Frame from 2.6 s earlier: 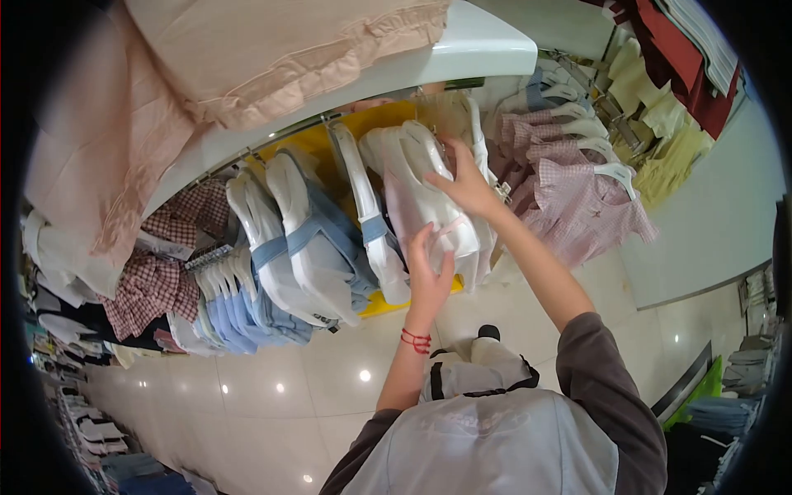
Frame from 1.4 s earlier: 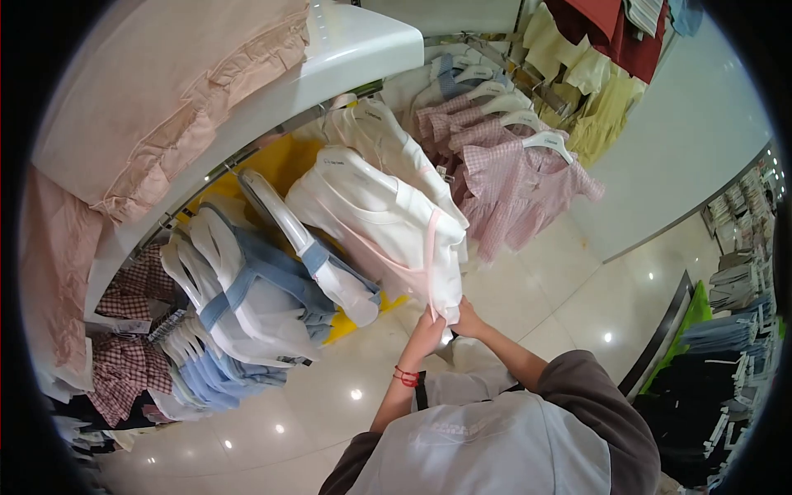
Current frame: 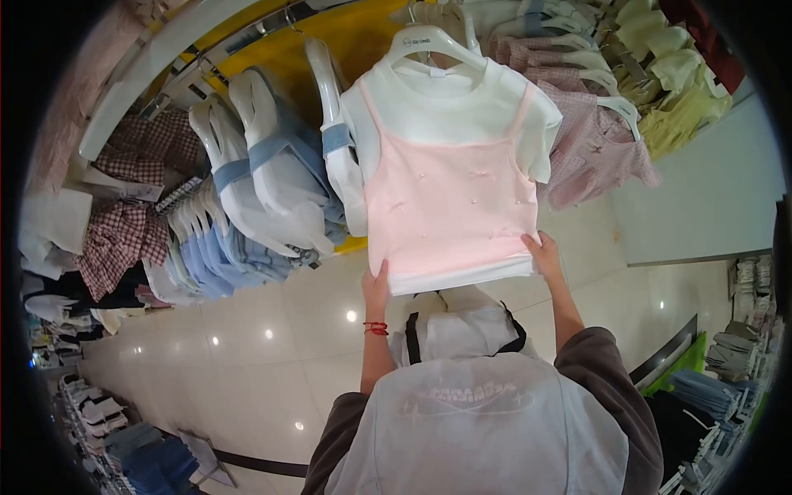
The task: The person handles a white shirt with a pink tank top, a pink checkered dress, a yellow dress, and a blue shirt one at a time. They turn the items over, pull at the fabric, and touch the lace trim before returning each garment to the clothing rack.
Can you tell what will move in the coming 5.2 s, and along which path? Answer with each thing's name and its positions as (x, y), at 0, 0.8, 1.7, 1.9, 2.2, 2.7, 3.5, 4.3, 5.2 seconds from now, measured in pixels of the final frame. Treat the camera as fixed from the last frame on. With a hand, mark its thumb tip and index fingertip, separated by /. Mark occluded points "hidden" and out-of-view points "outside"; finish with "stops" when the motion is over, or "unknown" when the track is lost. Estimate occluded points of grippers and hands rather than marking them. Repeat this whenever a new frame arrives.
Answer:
white T-shirt with pink tank top: (452, 186) (445, 170) (435, 127) stops
white shirt with blue denim overalls: (340, 148) (340, 148) (360, 138) (379, 143) (385, 154) (387, 155) (405, 140) (377, 160) (371, 157)
left hand: (384, 260)/(383, 258) (396, 266)/(400, 269) (367, 185)/(348, 176) (395, 206)/(381, 199) (441, 219)/(430, 209) (443, 264)/(438, 257) (477, 251)/(468, 236) (432, 278)/(417, 267) (431, 286)/(424, 262)
right hand: (525, 235)/(528, 239) (503, 236)/(506, 227) (510, 257)/(511, 253) (485, 263)/(482, 241) (421, 252)/(418, 218) (426, 260)/(415, 247) (476, 232)/(463, 238) (463, 230)/(448, 237) (444, 268)/(441, 267)

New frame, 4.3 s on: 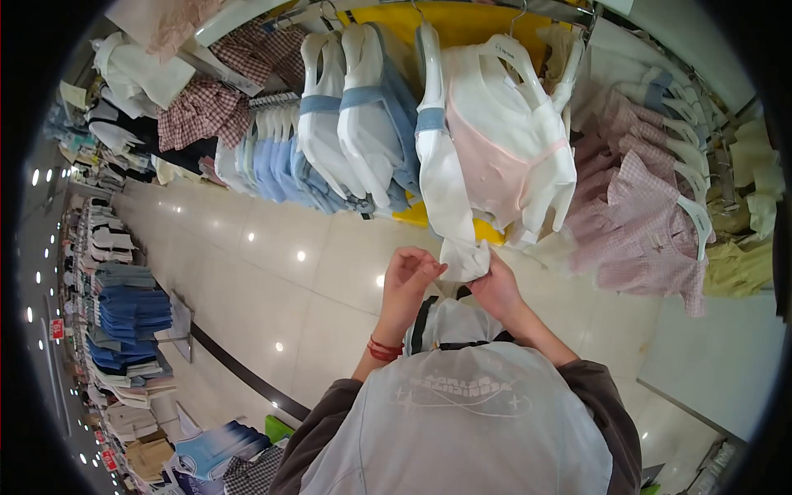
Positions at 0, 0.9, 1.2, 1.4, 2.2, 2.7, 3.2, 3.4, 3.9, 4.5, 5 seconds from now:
white shirt with blue denim overalls: (437, 148) (431, 143) (430, 145) (438, 148) (441, 150) (441, 151) (440, 151) (441, 152) (442, 149) (453, 131) (453, 131)
white shirt with blue denim overalls: (375, 118) (375, 118) (375, 118) (375, 118) (375, 118) (375, 118) (375, 118) (375, 118) (375, 118) (375, 110) (365, 99)
left hand: (431, 270)/(424, 254) (429, 278)/(432, 254) (406, 264)/(404, 250) (390, 267)/(389, 268) (407, 268)/(408, 269) (457, 268)/(478, 276) (457, 279)/(467, 260) (459, 281)/(466, 261) (463, 273)/(464, 254) (373, 188)/(353, 178) (421, 216)/(424, 216)
right hand: (485, 247)/(469, 246) (446, 268)/(444, 266) (443, 288)/(450, 278) (478, 266)/(487, 256) (503, 251)/(521, 263) (471, 276)/(483, 280) (486, 284)/(495, 289) (483, 285)/(487, 286) (480, 284)/(478, 282) (527, 268)/(537, 278) (405, 221)/(421, 194)

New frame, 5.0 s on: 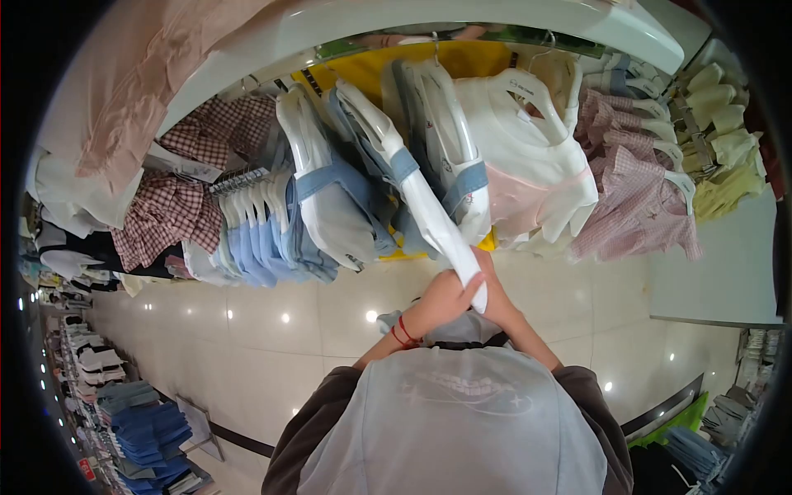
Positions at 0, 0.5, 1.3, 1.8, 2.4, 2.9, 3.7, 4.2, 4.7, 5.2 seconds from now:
white shirt with blue denim overalls: (402, 173) (388, 179) (355, 197) (339, 205) (360, 196) (350, 197) (352, 179) stops
white shirt with blue denim overalls: (328, 192) (328, 192) (328, 192) (328, 192) (328, 192) (328, 192) (322, 192) (338, 189) (317, 201) (307, 205)
left hand: (481, 279)/(477, 275) (421, 274)/(421, 260) (367, 263)/(386, 257) (358, 283)/(379, 275) (390, 301)/(399, 311) (391, 288)/(391, 300) (383, 301)/(389, 298) (396, 306)/(401, 296) (361, 275)/(373, 268) (376, 307)/(388, 306)
right hand: (458, 284)/(465, 253) (480, 270)/(461, 258) (482, 289)/(467, 307) (382, 315)/(379, 293) (464, 295)/(464, 293) (455, 334)/(456, 336) (392, 313)/(390, 292) (435, 299)/(427, 286) (429, 290)/(425, 311) (382, 295)/(389, 281)

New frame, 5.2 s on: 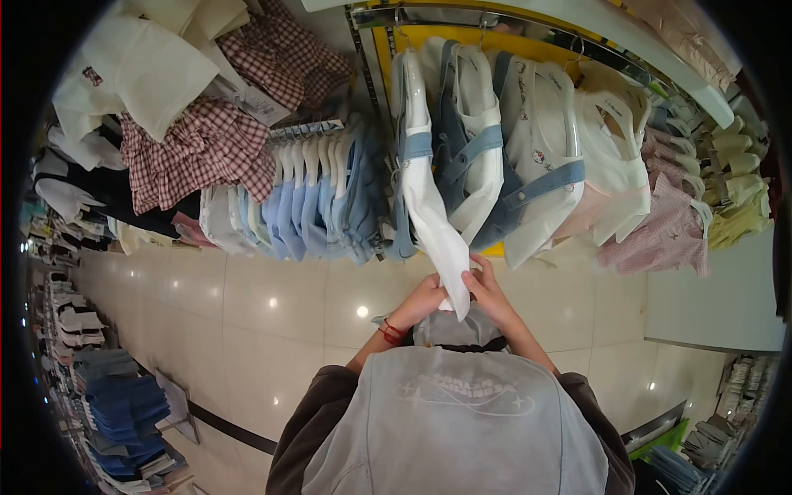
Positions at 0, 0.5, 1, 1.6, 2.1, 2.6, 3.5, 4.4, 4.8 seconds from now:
white shirt with blue denim overalls: (417, 161) (413, 160) (409, 144) stops
light blue striped T-shirt and shorts set: (365, 192) (365, 192) (365, 192) (379, 217) (384, 208) (395, 204) (396, 196) (403, 192) (392, 238)
left hand: (455, 284)/(464, 285) (391, 265)/(388, 267) (354, 210)/(338, 197) (377, 229)/(362, 226) (383, 238)/(371, 228) (361, 236)/(357, 222) (316, 241)/(320, 242) (255, 258)/(265, 249) (235, 254)/(255, 244)
right hand: (466, 271)/(467, 260) (516, 273)/(515, 288) (441, 332)/(443, 327) (386, 339)/(396, 311) (343, 202)/(373, 166) (360, 145)/(363, 136) (280, 103)/(292, 90) (396, 71)/(423, 58) (388, 175)/(392, 147)

